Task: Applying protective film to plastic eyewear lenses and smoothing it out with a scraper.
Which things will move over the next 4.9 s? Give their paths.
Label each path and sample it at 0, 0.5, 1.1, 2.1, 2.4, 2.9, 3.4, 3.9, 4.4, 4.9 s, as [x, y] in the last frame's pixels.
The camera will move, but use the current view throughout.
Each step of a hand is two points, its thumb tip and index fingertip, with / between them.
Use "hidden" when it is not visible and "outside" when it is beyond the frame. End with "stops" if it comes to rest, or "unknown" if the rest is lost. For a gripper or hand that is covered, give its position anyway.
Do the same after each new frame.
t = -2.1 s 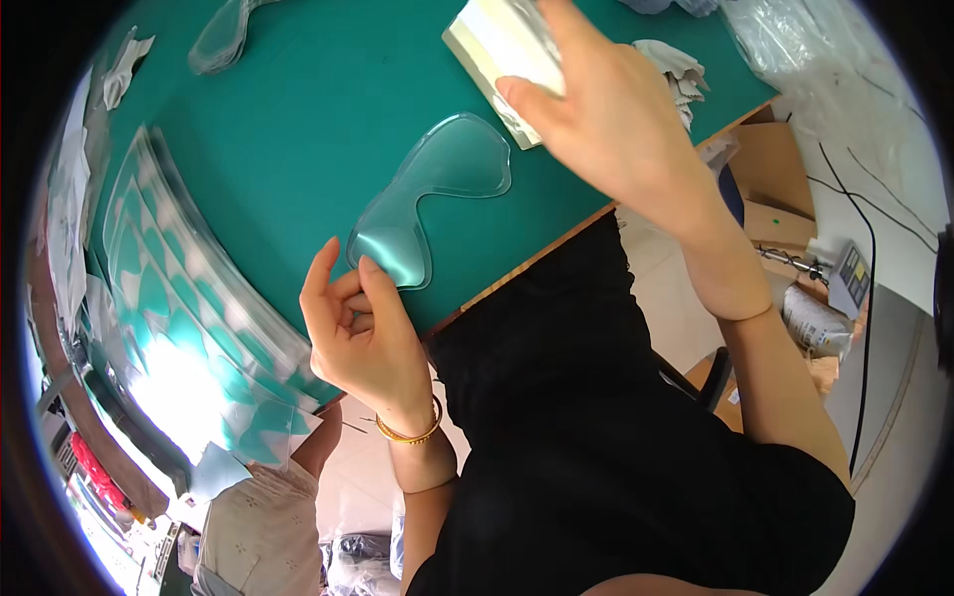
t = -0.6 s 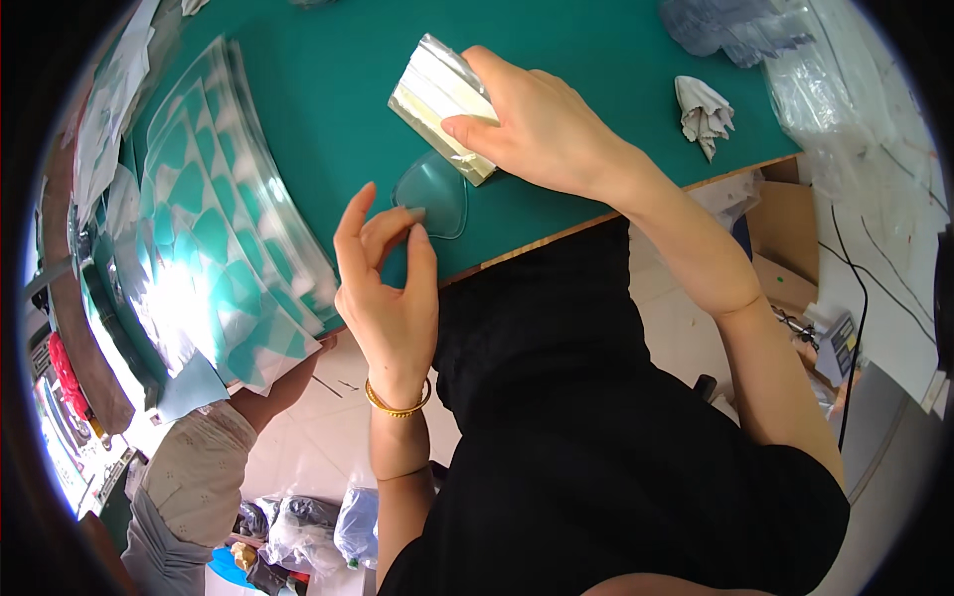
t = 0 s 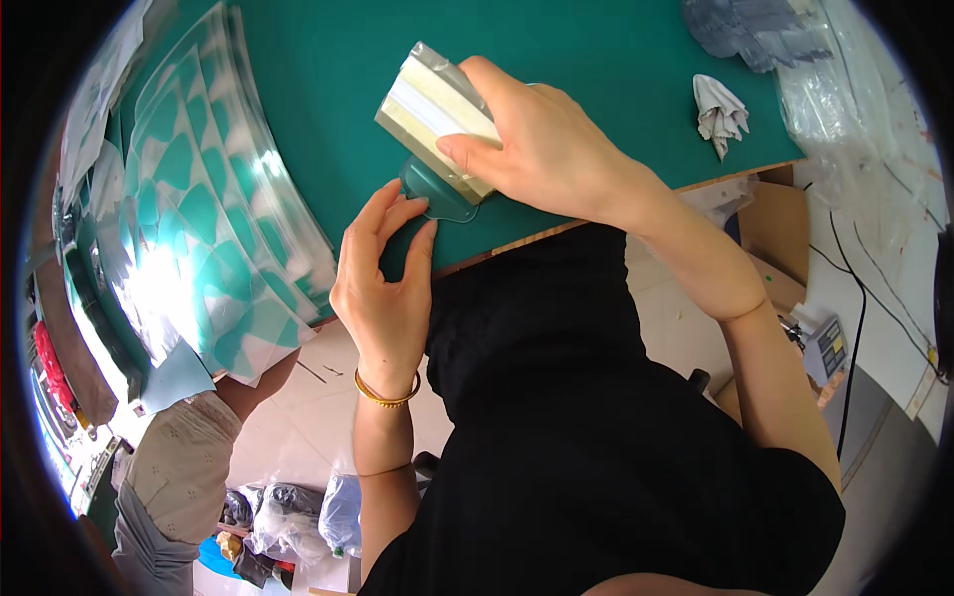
gold and white striped scraper: [441, 122] [537, 54] [633, 43] stops
white wiping cloth: [720, 112] [720, 112] [720, 112] [720, 112] [720, 112] [606, 103] [429, 165] [478, 152] [427, 181] [542, 91]
clear goggle lens: [444, 191] [480, 131] [455, 28] outside stops
clear goggle lens: hidden hidden hidden hidden [546, 92] [492, 109] [486, 103] [467, 124] [499, 105] [510, 101]
lens-shaped protective film: [438, 194] [480, 131] [458, 25] outside outside hidden hidden hidden hidden hidden
left hand: [425, 226]/[397, 188] [400, 262]/[391, 242] [425, 59]/[414, 29] [287, 140]/[274, 96] [402, 197]/[385, 144] [459, 220]/[402, 149] [465, 219]/[417, 152] [461, 223]/[409, 159] [462, 222]/[410, 157] [460, 216]/[408, 149]
right hand: [452, 142]/[483, 109] [545, 51]/[553, 25] [756, 83]/[755, 46] [773, 20]/[760, 4] [554, 105]/[546, 78] [609, 119]/[604, 92] [466, 184]/[457, 177] [492, 176]/[482, 169] [458, 188]/[446, 178] [531, 102]/[545, 95]

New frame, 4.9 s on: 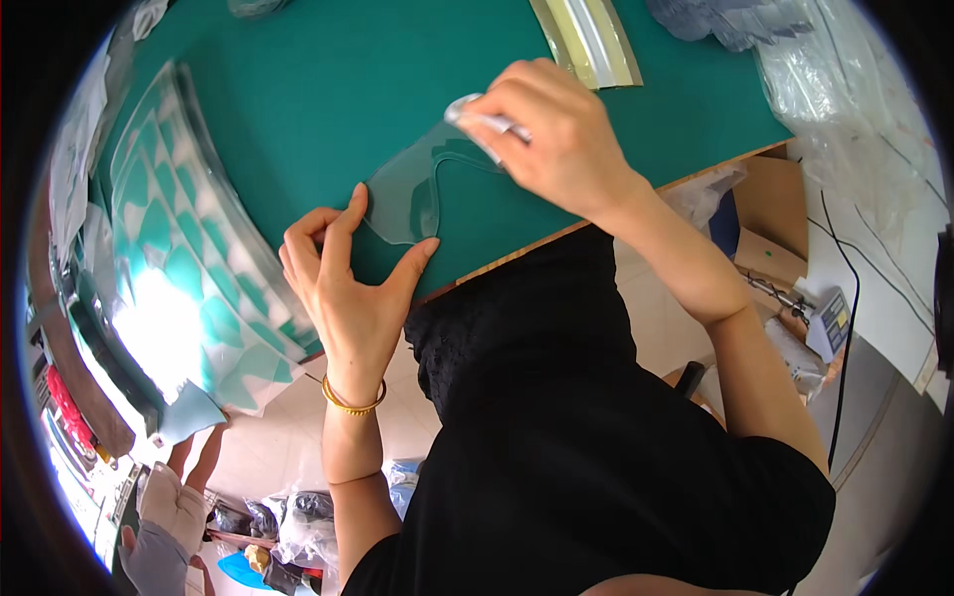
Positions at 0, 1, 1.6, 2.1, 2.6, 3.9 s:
white wiping cloth: [480, 119] [704, 110] stops
clear goggle lens: [438, 146] [365, 216] stops
lens-shaped protective film: hidden [255, 353] [255, 354] [268, 405] [544, 310] [432, 169]
translucent film backing sheet: [186, 261] [203, 330] [205, 323] [194, 279] stops
left hand: [421, 252]/[359, 197] [228, 403]/[222, 391] [222, 389]/[213, 382] [276, 464]/[244, 401] [422, 352]/[410, 340] [381, 242]/[331, 229]
right hand: [474, 129]/[487, 120] [222, 352]/[196, 351] [167, 339]/[174, 321] [319, 383]/[286, 411] [597, 220]/[576, 173] [518, 140]/[534, 152]

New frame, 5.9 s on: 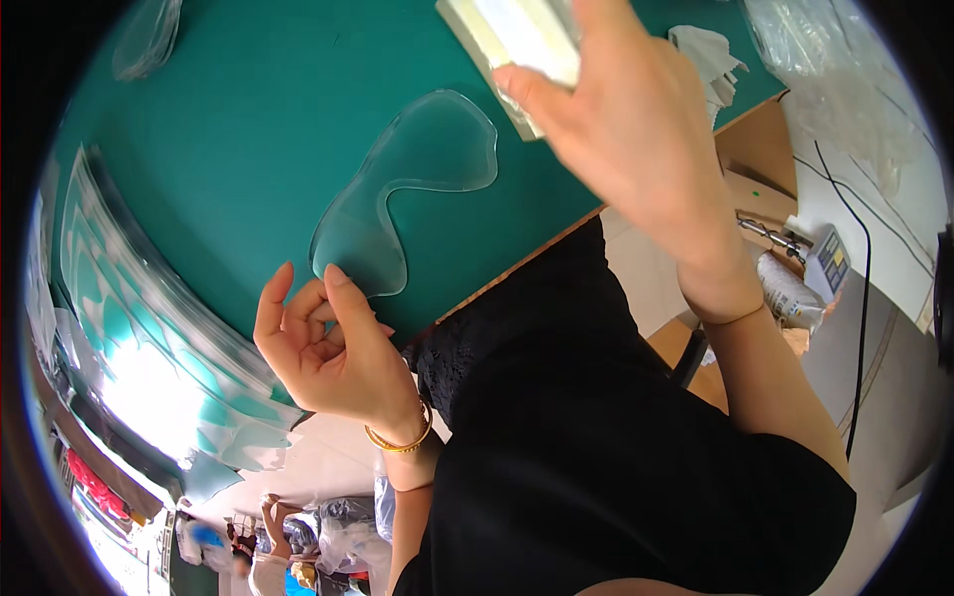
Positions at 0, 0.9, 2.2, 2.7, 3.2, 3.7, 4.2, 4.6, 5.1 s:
gold and white striped scraper: [514, 52] [358, 127] [395, 97] [404, 103] [410, 122] [308, 164] [357, 127] [326, 145] [305, 155]
clear goggle lens: [382, 170] [382, 170] [382, 170] [382, 170] [382, 170] [382, 170] [382, 170] [382, 170] [326, 225]
lens-shaped protective film: [379, 176] [345, 230] [352, 203] [343, 201] [339, 205] [301, 253] [336, 211] [319, 234] [320, 243]
left hand: [333, 273]/[286, 270] [318, 279]/[261, 280] [306, 287]/[221, 287] [290, 294]/[225, 293] [291, 290]/[233, 281] [272, 305]/[224, 297] [311, 277]/[260, 263] [310, 290]/[250, 277] [343, 311]/[264, 295]
right hand: [527, 73]/[556, 1] [373, 158]/[393, 95] [417, 122]/[446, 70] [408, 103]/[451, 40] [413, 134]/[460, 74] [338, 197]/[348, 123] [365, 129]/[412, 56] [347, 167]/[377, 108] [320, 157]/[342, 92]

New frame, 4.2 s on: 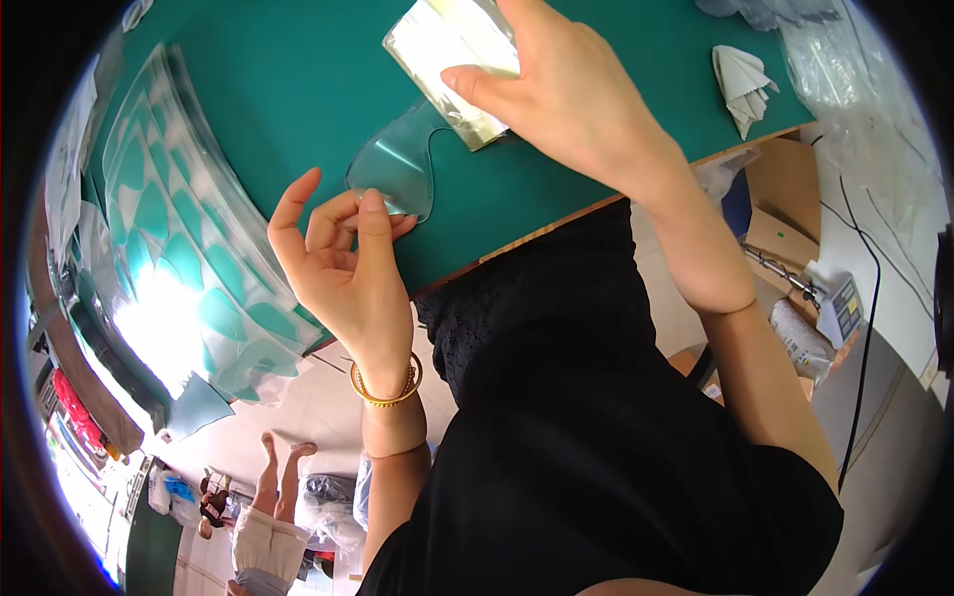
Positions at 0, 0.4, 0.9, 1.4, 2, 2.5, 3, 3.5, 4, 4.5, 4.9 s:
gold and white striped scraper: [455, 66] [417, 78] [397, 83] [381, 114] [371, 125] [354, 146] [336, 170] [334, 168] [535, 20] [482, 86] [408, 207]
clear goggle lens: [420, 125] [420, 125] [391, 158] [387, 187] [389, 195] [383, 203] [420, 94] [416, 88] [397, 121] [392, 130] [407, 121]
lens-shaped protective film: [410, 140] [391, 155] [386, 168] [381, 196] [384, 204] [380, 212] [423, 97] [420, 92] [400, 129] [391, 140] [399, 132]
left hand: [373, 193]/[324, 174] [370, 202]/[311, 183] [392, 236]/[319, 204] [392, 252]/[329, 219] [391, 252]/[333, 224] [370, 259]/[330, 244] [366, 254]/[337, 247] [368, 250]/[338, 246] [369, 252]/[349, 227] [365, 256]/[354, 248] [363, 239]/[355, 233]
right hand: [460, 68]/[507, 23] [432, 102]/[466, 62] [411, 87]/[437, 42] [392, 142]/[408, 80] [391, 156]/[403, 91] [376, 174]/[377, 112] [365, 200]/[369, 144] [359, 204]/[362, 146] [535, 26]/outside [493, 99]/[500, 44] [429, 235]/[417, 178]

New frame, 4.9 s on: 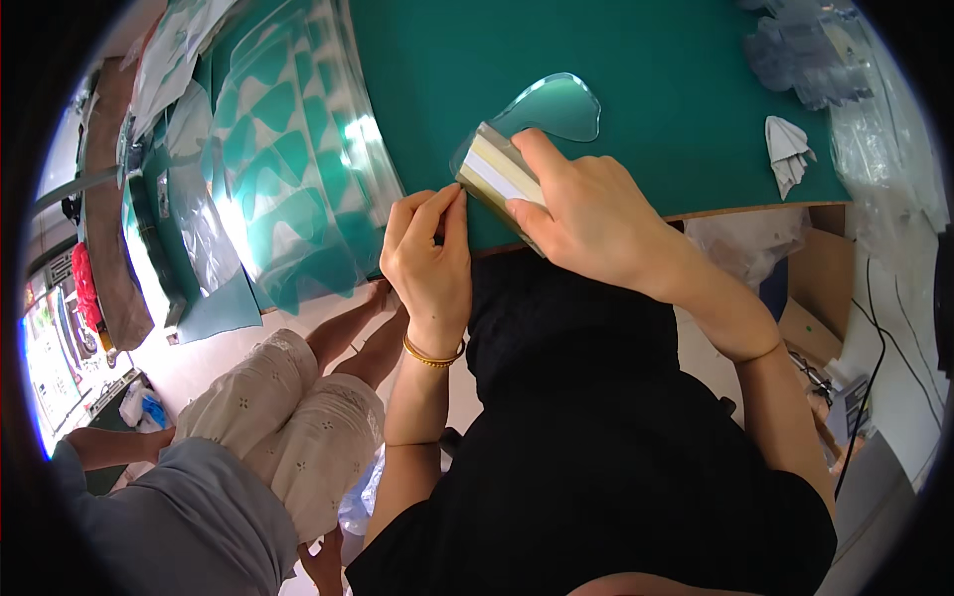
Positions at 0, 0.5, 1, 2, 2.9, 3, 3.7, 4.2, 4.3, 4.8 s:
gold and white striped scraper: [505, 182] [513, 159] [696, 78] stops
white wiping cloth: [789, 152] [789, 152] [789, 152] [789, 152] [789, 152] [789, 152] [779, 149] [488, 172] [510, 133] [487, 192]
clear goggle lens: [519, 119] [529, 99] [519, 113] outside stops
clear goggle lens: hidden hidden hidden [865, 53] [840, 35] [838, 41] [542, 135] [549, 128] [505, 159] [524, 137]
lens-shaped protective film: [519, 119] [528, 99] [522, 111] outside outside stops
left hand: [458, 197]/[454, 189] [453, 200]/[448, 192] [500, 135]/[472, 104] outside outside outside [524, 211]/[483, 132] [505, 221]/[470, 155] stops
right hand: [519, 204]/[522, 158] [529, 176]/[536, 124] [694, 74]/[712, 57] [638, 192]/[619, 160] unknown

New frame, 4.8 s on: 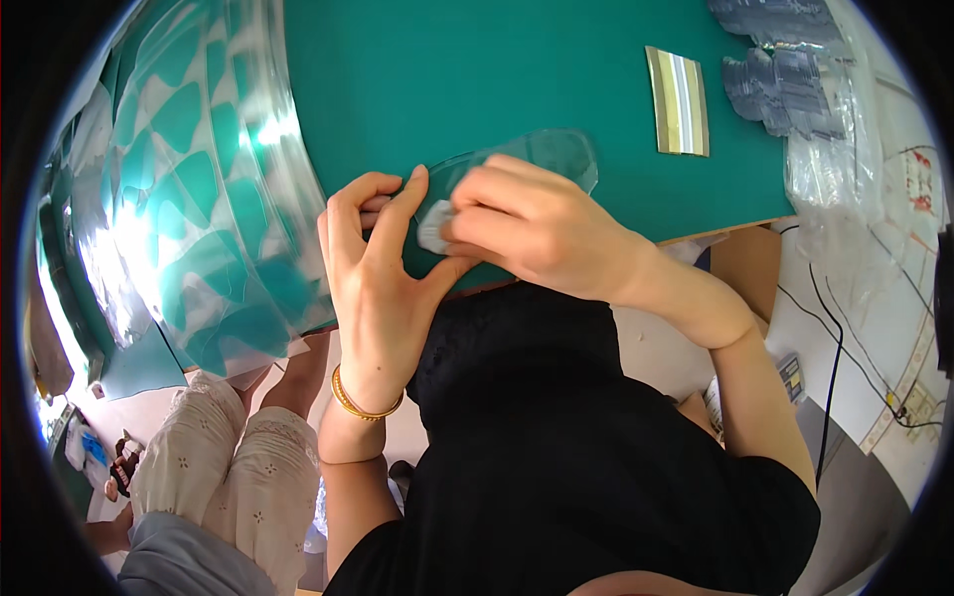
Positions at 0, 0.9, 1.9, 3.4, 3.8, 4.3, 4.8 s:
white wiping cloth: [438, 226] [501, 147] [689, 201] [739, 174] stops
lens-shaped protective film: hidden hidden hidden hidden [249, 313] [255, 271] [350, 327]
translucent film backing sheet: [201, 194] [201, 194] [201, 194] [205, 276] [211, 240] [216, 198] [203, 189]
left hand: [460, 255]/[422, 179] [461, 260]/[417, 182] [449, 253]/[408, 180] [160, 380]/[201, 346] [179, 325]/[176, 305] [189, 308]/[189, 290] [369, 495]/[308, 390]
right hand: [467, 235]/[470, 220] [490, 168]/[507, 161] [694, 191]/[706, 189] [292, 364]/[256, 375] [200, 344]/[168, 314] [180, 46]/[192, 53] [461, 306]/[429, 353]

